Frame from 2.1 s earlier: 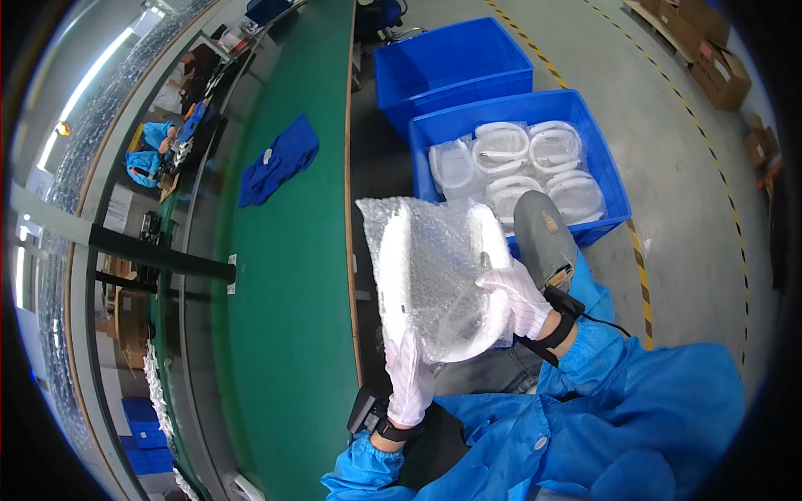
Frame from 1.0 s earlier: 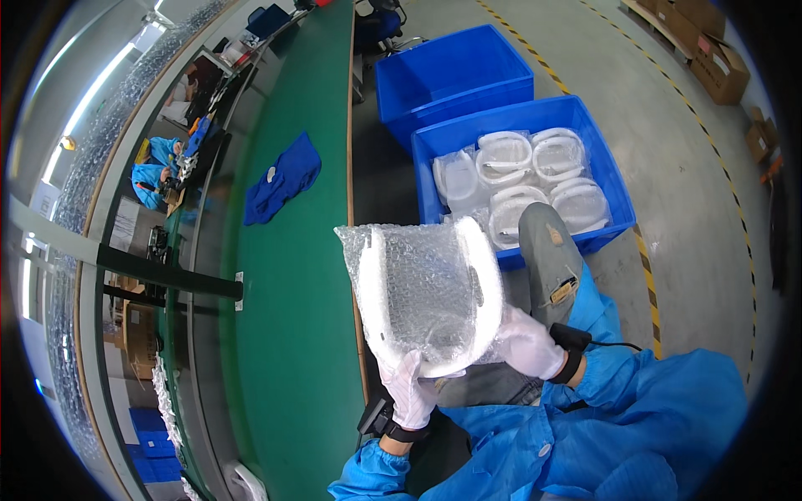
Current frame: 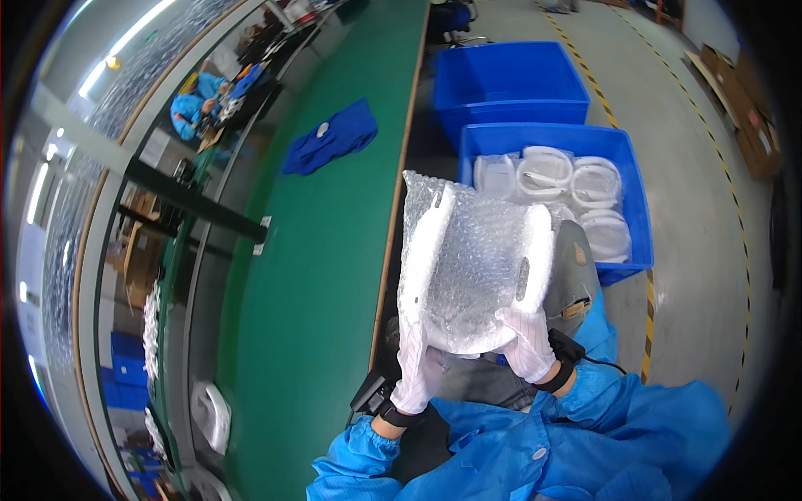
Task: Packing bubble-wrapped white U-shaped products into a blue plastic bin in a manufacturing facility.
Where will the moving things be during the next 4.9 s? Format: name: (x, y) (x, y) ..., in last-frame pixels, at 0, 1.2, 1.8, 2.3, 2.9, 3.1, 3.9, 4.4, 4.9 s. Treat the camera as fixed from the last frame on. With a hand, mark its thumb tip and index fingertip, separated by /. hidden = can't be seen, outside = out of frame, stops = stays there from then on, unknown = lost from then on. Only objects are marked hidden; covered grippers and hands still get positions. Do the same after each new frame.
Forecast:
bubble-wrapped white U-shaped product: (476, 266) (492, 257) (476, 273) (469, 272) (451, 301) (385, 326) (295, 392) (304, 387) (304, 383)
bubble-wrapped white U-shaped product: (211, 417) (207, 376) (231, 399) (268, 389) (296, 390) (302, 377) (314, 357) (309, 363) (300, 372)
left hand: (434, 330)/(418, 299) (231, 377)/(218, 379) (266, 362)/(260, 378) (295, 339)/(290, 357) (276, 352)/(270, 348) (271, 350)/(268, 350) (258, 362)/(278, 359) (253, 363)/(257, 360) (245, 364)/(247, 363)
right hand: (499, 315)/(503, 292) (524, 304)/(518, 291) (519, 309)/(506, 299) (508, 310)/(495, 290) (494, 325)/(489, 305) (446, 334)/(436, 314) (334, 398)/(332, 385) (346, 398)/(327, 378) (328, 407)/(317, 374)

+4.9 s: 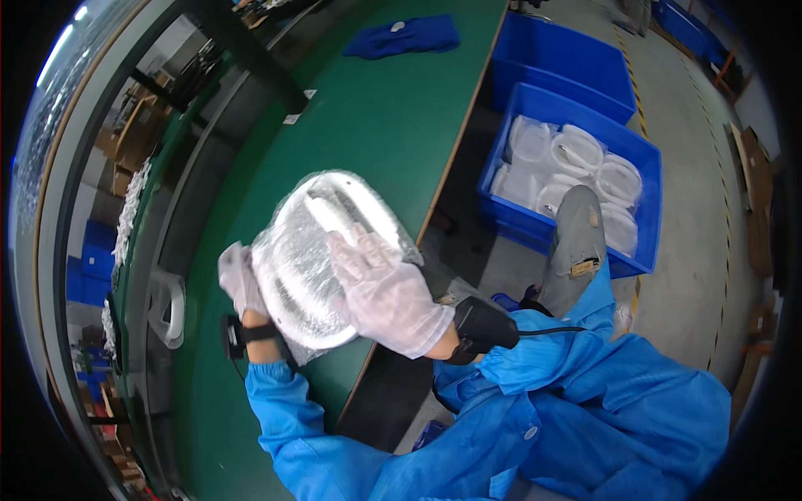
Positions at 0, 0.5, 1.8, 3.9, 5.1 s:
bubble-wrapped white U-shaped product: (307, 273) (316, 267) (568, 252) (540, 192) (519, 150)
bubble-wrapped white U-shaped product: (348, 232) (325, 240) (598, 214) (540, 201) (518, 151)
left hand: (236, 243)/(237, 244) (267, 268)/(270, 271) (546, 234)/(535, 221) (523, 175)/(512, 177) (555, 155)/(557, 154)
right hand: (342, 301)/(341, 257) (330, 245)/(373, 202) (616, 239)/(615, 228) (563, 187)/(563, 195) (531, 118)/(530, 120)

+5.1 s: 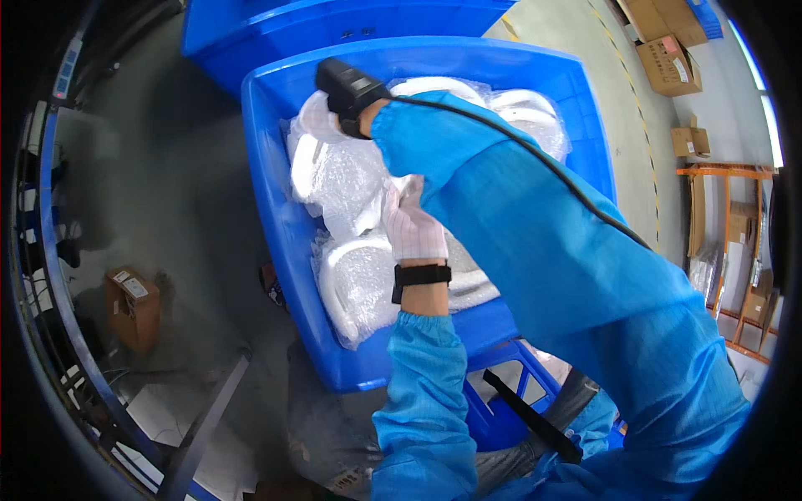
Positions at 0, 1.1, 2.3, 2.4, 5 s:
bubble-wrapped white U-shaped product: (345, 182) (357, 132) (345, 142) (345, 141) (348, 207)
bubble-wrapped white U-shaped product: (345, 185) (356, 135) (345, 145) (344, 144) (348, 207)
left hand: (428, 176)/(430, 165) (360, 152)/(344, 131) (299, 95)/(297, 90) (299, 92)/(297, 88) outside
right hand: (333, 84)/(334, 85) (372, 92)/(376, 83) (368, 74)/(378, 77) (367, 76)/(379, 77) unknown

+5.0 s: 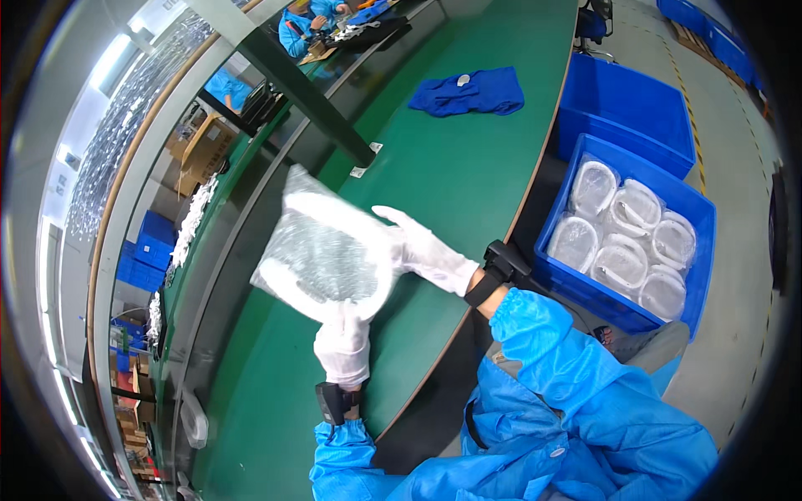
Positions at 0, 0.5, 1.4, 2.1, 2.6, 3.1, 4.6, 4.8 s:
bubble-wrapped white U-shaped product: (326, 253) (350, 245) (356, 255) (343, 249) (338, 260) (327, 252) (350, 211) (372, 214)
left hand: (360, 317)/(351, 307) (375, 320)/(328, 302) (384, 314)/(321, 296) (369, 325)/(312, 315) (409, 346)/(388, 342) (403, 349)/(370, 329) (370, 322)/(325, 305) (419, 319)/(384, 288)
right hand: (387, 248)/(377, 215) (397, 255)/(397, 245) (401, 264)/(401, 263) (392, 272)/(395, 268) (409, 266)/(405, 268) (394, 274)/(390, 277) (408, 278)/(407, 287) (390, 259)/(383, 268)

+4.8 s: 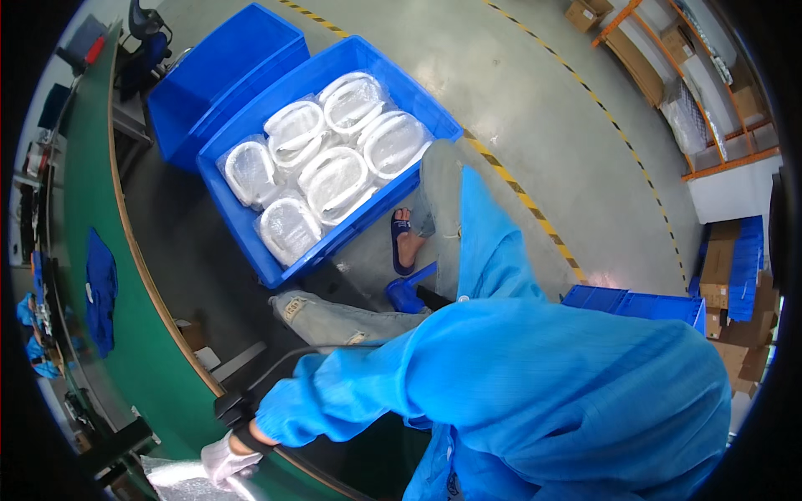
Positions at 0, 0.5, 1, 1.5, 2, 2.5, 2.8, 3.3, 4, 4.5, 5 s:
bubble-wrapped white U-shaped product: (188, 482) (347, 159) (402, 157) (406, 153) (320, 118) (366, 236) (405, 252) (387, 250) (344, 271) (226, 471) (239, 462)
left hand: (283, 495)/outside (365, 274)/(345, 259) (351, 191)/(340, 188) (367, 210)/(357, 202) (343, 430)/(320, 423) outside outside outside outside/(248, 497) (237, 497)/(224, 483) outside
right hand: (229, 481)/(237, 487) (386, 131)/(382, 132) (400, 136)/(398, 141) (403, 127)/(403, 129) (358, 87)/(347, 85) (402, 221)/(386, 215) (441, 250)/(429, 247) (435, 257)/(428, 249) (398, 247)/(392, 242) (211, 436)/(213, 430) (211, 432)/(207, 427)

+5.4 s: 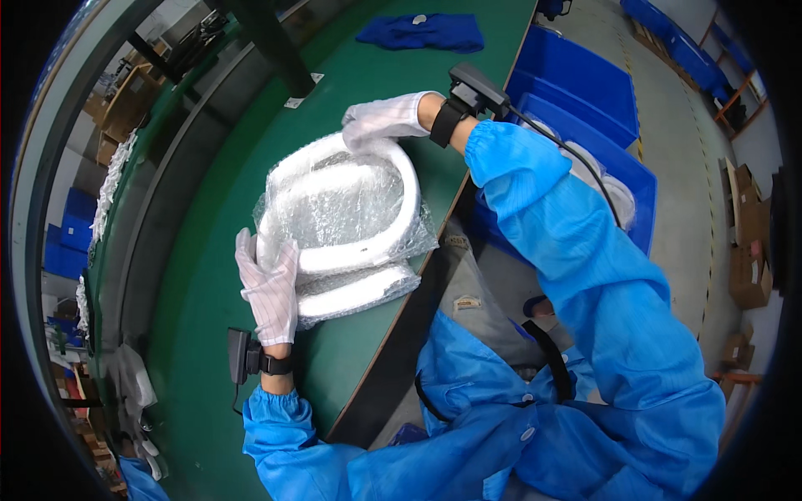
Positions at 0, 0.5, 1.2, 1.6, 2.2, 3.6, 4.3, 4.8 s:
bubble-wrapped white U-shaped product: (345, 207) (341, 212) (331, 232) (543, 235) (604, 244) (602, 257) stops
bubble-wrapped white U-shaped product: (336, 254) (342, 237) (384, 229) (606, 231) (616, 248) (615, 259) stops
left hand: (297, 244)/(248, 227) (305, 326)/(303, 301) (284, 265)/(272, 247) (509, 231)/(490, 197) (622, 231)/(617, 225) (620, 248)/(617, 238) (602, 245)/(606, 242) (619, 251)/(620, 231)
right hand: (361, 152)/(358, 148) (329, 199)/(353, 167) (347, 202)/(372, 177) (567, 246)/(561, 224) (594, 255)/(588, 268) (583, 264)/(581, 261) (588, 269)/(588, 271) (591, 277)/(594, 281)

